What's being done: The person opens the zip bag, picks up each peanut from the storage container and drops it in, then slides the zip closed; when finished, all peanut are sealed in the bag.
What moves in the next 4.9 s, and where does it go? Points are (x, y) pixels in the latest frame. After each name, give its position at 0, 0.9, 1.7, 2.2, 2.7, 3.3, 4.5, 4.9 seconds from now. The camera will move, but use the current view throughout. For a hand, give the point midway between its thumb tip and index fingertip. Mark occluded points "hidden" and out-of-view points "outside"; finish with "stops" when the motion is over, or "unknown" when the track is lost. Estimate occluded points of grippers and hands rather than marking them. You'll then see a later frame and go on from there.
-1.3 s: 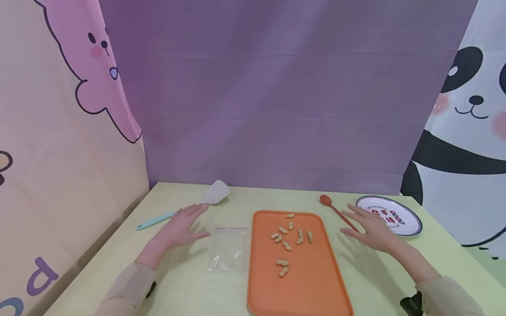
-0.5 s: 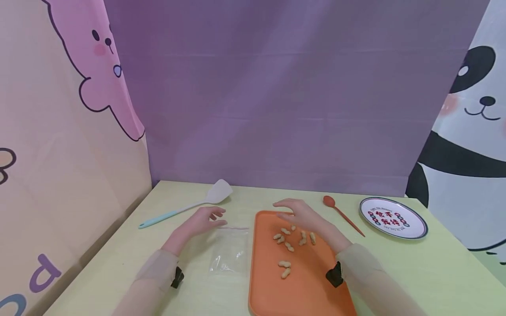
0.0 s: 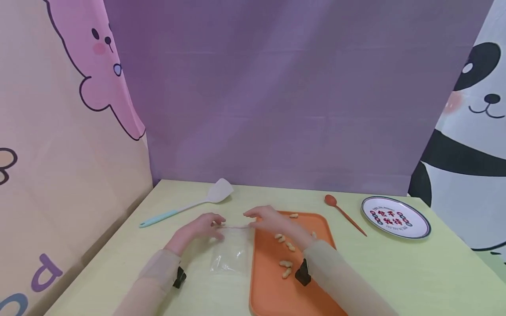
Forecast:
clear plastic zip bag: (231, 249) (222, 251) (234, 231) (235, 233) (231, 233) (239, 224) stops
left hand: (235, 226) (235, 226) (243, 206) (249, 215) (246, 217) (242, 218) (253, 216) (252, 217)
right hand: (256, 217) (248, 225) (252, 219) (250, 219) (247, 219) (259, 215) stops

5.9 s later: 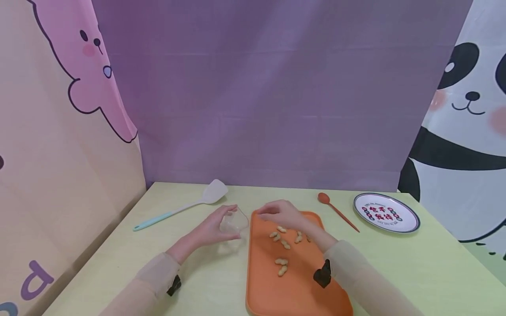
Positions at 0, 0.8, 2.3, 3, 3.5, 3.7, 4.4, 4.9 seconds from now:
peanut in shell: (309, 235) (309, 235) (309, 240) (306, 238) (294, 226) (282, 225) (247, 225) (242, 227)
right hand: (270, 212) (309, 218) (317, 235) (317, 233) (300, 225) (292, 224) (265, 227) (256, 223)

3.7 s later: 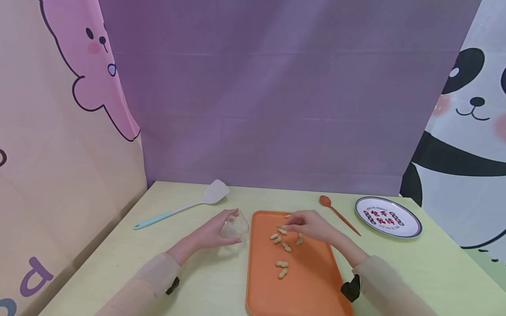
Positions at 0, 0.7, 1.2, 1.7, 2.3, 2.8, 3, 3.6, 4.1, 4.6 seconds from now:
peanut in shell: (283, 226) (248, 226) (243, 228) hidden hidden hidden hidden hidden hidden hidden
right hand: (293, 226) (266, 228) (256, 224) (259, 224) (275, 224) (295, 227) (300, 229) (306, 239) stops

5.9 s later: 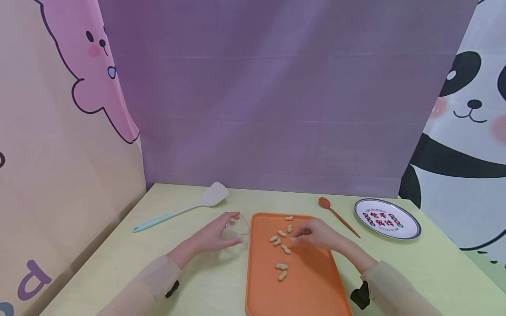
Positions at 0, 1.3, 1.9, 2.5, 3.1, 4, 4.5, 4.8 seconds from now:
peanut in shell: (294, 239) (243, 231) hidden hidden hidden hidden hidden hidden
right hand: (302, 237) (255, 228) (256, 227) unknown

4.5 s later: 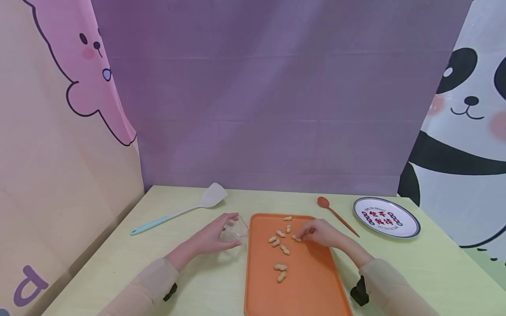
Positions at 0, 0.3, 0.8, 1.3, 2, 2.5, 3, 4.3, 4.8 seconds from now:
peanut in shell: (296, 238) (297, 237) (296, 240) (299, 241) (290, 230) (267, 228) hidden hidden hidden
right hand: (308, 234) (306, 234) (305, 238) (308, 238) (298, 229) (276, 227) unknown

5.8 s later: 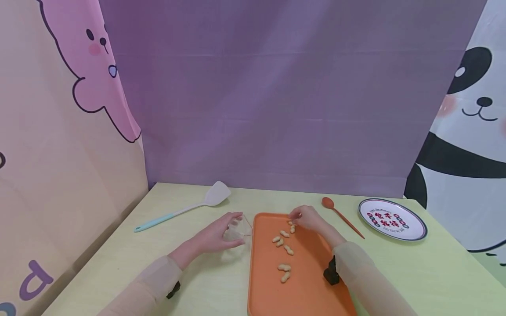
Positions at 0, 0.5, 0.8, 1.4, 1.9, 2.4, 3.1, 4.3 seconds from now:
peanut in shell: (291, 222) (291, 224) (292, 224) (291, 223) (280, 222) (258, 226) (242, 231) hidden
right hand: (298, 218) (301, 221) (302, 222) (299, 220) (289, 221) (269, 226) (255, 229) (264, 225)

